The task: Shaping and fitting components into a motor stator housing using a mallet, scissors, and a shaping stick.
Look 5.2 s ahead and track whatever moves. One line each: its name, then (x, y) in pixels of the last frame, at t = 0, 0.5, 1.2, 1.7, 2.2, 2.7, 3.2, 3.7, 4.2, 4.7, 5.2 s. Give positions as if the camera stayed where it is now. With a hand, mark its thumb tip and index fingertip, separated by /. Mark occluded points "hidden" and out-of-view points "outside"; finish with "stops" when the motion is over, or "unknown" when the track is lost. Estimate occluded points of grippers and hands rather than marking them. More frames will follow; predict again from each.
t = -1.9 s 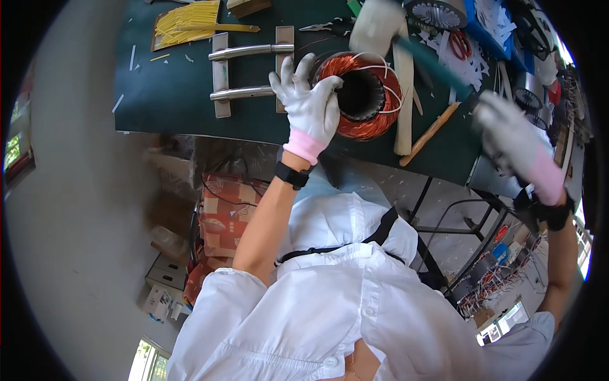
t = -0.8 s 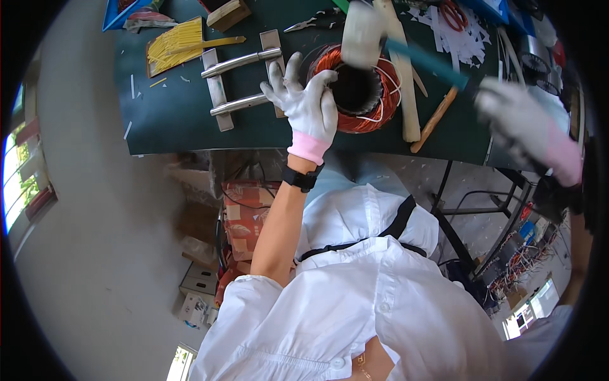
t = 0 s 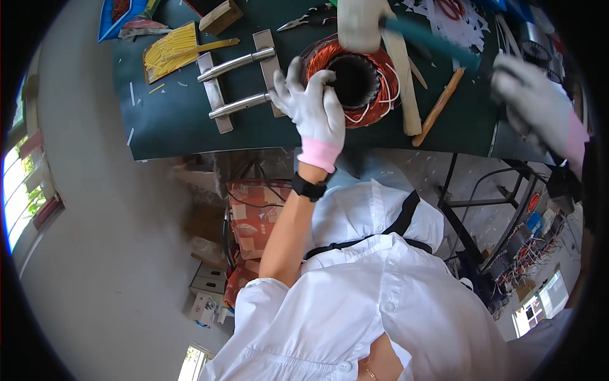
motor stator with copper windings: (350, 81) (355, 79) (346, 85) (363, 79) (367, 78) (357, 81) (379, 80) (363, 83) (362, 90) (356, 93) (349, 87)
white mallet with teal handle: (394, 27) (530, 21) (506, 24) (453, 60) (393, 103) (403, 64) (403, 73) (403, 84) (393, 73) (392, 75) (391, 78)
left hand: (329, 93)/(332, 83) (336, 91)/(337, 78) (336, 99)/(336, 83) (341, 91)/(342, 74) (339, 84)/(342, 71) (319, 85)/(324, 71) (338, 89)/(344, 79) (348, 81)/(352, 75) (339, 80)/(344, 79) (325, 95)/(336, 92) (321, 82)/(333, 80)
right hand: (494, 82)/(501, 94) (547, 51)/(529, 48) (517, 100)/(507, 99) (522, 90)/(516, 108) (475, 128)/(476, 130) (482, 109)/(484, 113) (529, 71)/(513, 68) (482, 134)/(483, 125) (483, 122)/(484, 116) (494, 45)/(492, 54) (468, 131)/(472, 115)

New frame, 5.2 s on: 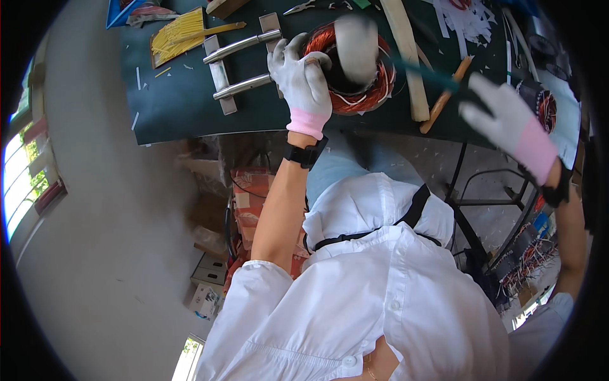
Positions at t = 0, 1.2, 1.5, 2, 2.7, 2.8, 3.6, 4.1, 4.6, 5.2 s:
motor stator with copper windings: (348, 70) (354, 56) (354, 56) (354, 56) (357, 54) (355, 54) (347, 55) (342, 60) (349, 62) (346, 66)
white mallet with teal handle: (392, 63) (470, 60) stops
long cream shaping stick: (408, 51) (408, 51) (408, 51) (408, 51) (408, 51) (408, 51) (408, 51) (390, 42) (415, 91) (405, 99)
left hand: (320, 63)/(333, 64) (169, 132)/(177, 121) (288, 126)/(278, 105) (343, 108)/(341, 108) (302, 20)/(321, 21) (294, 50)/(310, 50) (358, 61)/(353, 60) (341, 75)/(350, 56) (371, 56)/(386, 51) (340, 39)/(344, 29)
right hand: (472, 111)/(475, 97) (506, 116)/(497, 128) (413, 104)/(400, 104) (368, 163)/(366, 144) (410, 13)/(396, 25) (436, 38)/(425, 51) (388, 95)/(383, 83) (398, 77)/(413, 64) (412, 113)/(409, 104) (403, 120)/(406, 117)

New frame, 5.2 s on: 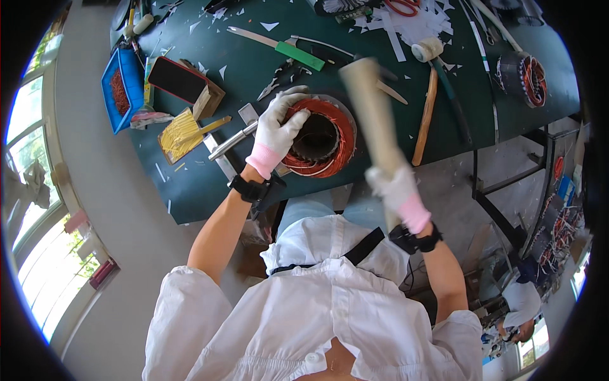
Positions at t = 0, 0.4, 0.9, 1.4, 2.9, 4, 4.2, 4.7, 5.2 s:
motor stator with copper windings: (317, 136) (312, 139) (320, 131) (324, 129) (325, 126) (326, 121) (336, 124) (332, 124) (324, 126)
long cream shaping stick: (382, 138) (369, 139) (377, 143) (426, 114) (388, 131) (387, 56) (376, 79) (385, 102) (403, 126)
left hand: (303, 116)/(304, 101) (287, 122)/(281, 109) (294, 131)/(280, 120) (300, 130)/(281, 120) (301, 131)/(284, 126) (304, 124)/(278, 105) (318, 126)/(289, 104) (309, 127)/(291, 115) (305, 132)/(284, 110)
right hand: (381, 165)/(386, 156) (376, 168)/(381, 157) (376, 166)/(382, 159) (396, 147)/(403, 137) (388, 149)/(395, 140) (412, 90)/(397, 58) (407, 91)/(387, 65) (406, 121)/(404, 93) (395, 141)/(407, 123)

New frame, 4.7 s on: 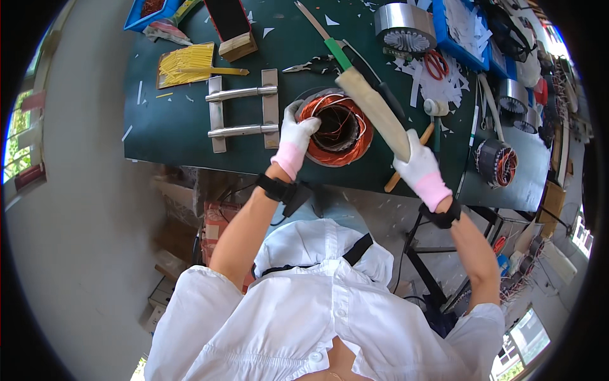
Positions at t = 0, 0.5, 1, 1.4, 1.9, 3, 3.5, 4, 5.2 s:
motor stator with copper windings: (334, 128) (328, 125) (328, 128) (325, 130) (347, 139) (362, 153) (370, 148) (374, 144) (375, 144)
long cream shaping stick: (390, 130) (395, 153) (382, 147) (402, 107) stops
red-handled scissors: (434, 63) (434, 63) (434, 63) (434, 63) (434, 63) (434, 63) (435, 62) (402, 214) (402, 196)
left hand: (316, 120)/(302, 103) (311, 121)/(302, 94) (324, 167)/(284, 134) (279, 121)/(283, 116) (311, 120)/(309, 124) (346, 130)/(345, 135) (357, 123)/(353, 130) (369, 107)/(357, 117) (368, 112)/(355, 119)
right hand: (399, 151)/(408, 130) (382, 164)/(398, 154) (370, 156)/(385, 149) (342, 153)/(342, 133) (335, 151)/(347, 138) (424, 115)/(428, 117) (436, 55)/(442, 56) (404, 211)/(383, 211) (403, 188)/(388, 199)

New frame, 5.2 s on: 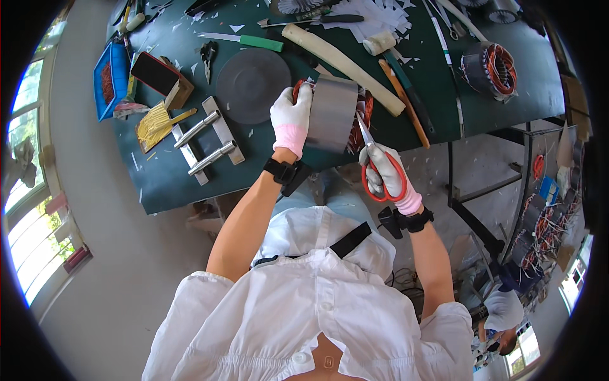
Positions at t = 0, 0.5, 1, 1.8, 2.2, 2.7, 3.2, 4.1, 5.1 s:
motor stator with copper windings: (333, 114) (333, 120) (328, 135) (320, 121) (318, 123) (321, 118) stops
red-handled scissors: (375, 158) (378, 163) (388, 165) (375, 127) stops
black-handled knife: (308, 59) (308, 59) (308, 59) (308, 59) (306, 51) (380, 47) (355, 71) (366, 63) (372, 63)
left hand: (306, 87)/(303, 99) (305, 97)/(304, 106) (298, 125)/(304, 129) (300, 95)/(298, 105) (296, 99)/(295, 105) (300, 88)/(299, 96) (303, 84)/(300, 90) stops
right hand: (373, 149)/(365, 166) (381, 147)/(365, 167) (380, 156)/(379, 165) (311, 65)/(304, 52) (319, 63)/(315, 55) (371, 46)/(367, 41) (335, 91)/(339, 90) (355, 66)/(353, 67) (374, 39)/(365, 36)

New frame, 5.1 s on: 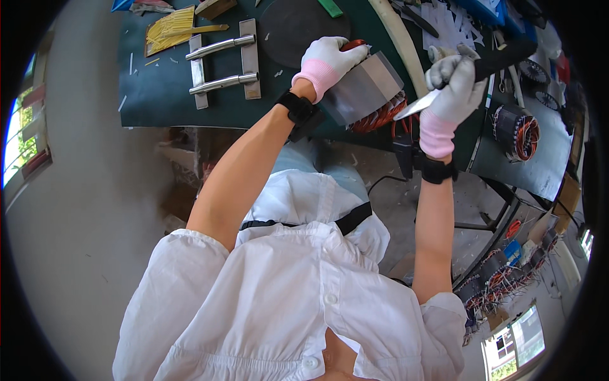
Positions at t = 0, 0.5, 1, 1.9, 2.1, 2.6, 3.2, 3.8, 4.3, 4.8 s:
black-handled knife: (463, 76) (449, 65) (462, 83) (463, 84) (452, 64) (435, 64) (450, 99) (413, 183) (403, 181) (399, 180)
left hand: (365, 51)/(353, 53) (366, 50)/(353, 53) (370, 49)/(355, 55) (370, 50)/(355, 54) (370, 50)/(354, 53) (365, 51)/(351, 54) (355, 47)/(344, 58) (342, 42)/(335, 58) stops
right hand: (467, 57)/(458, 49) (446, 54)/(428, 53) (456, 73)/(434, 64) (465, 70)/(442, 66) (445, 51)/(431, 54) (436, 52)/(421, 60) (455, 93)/(442, 87) (399, 170)/(407, 166) (387, 169)/(397, 163) (382, 167)/(392, 161)

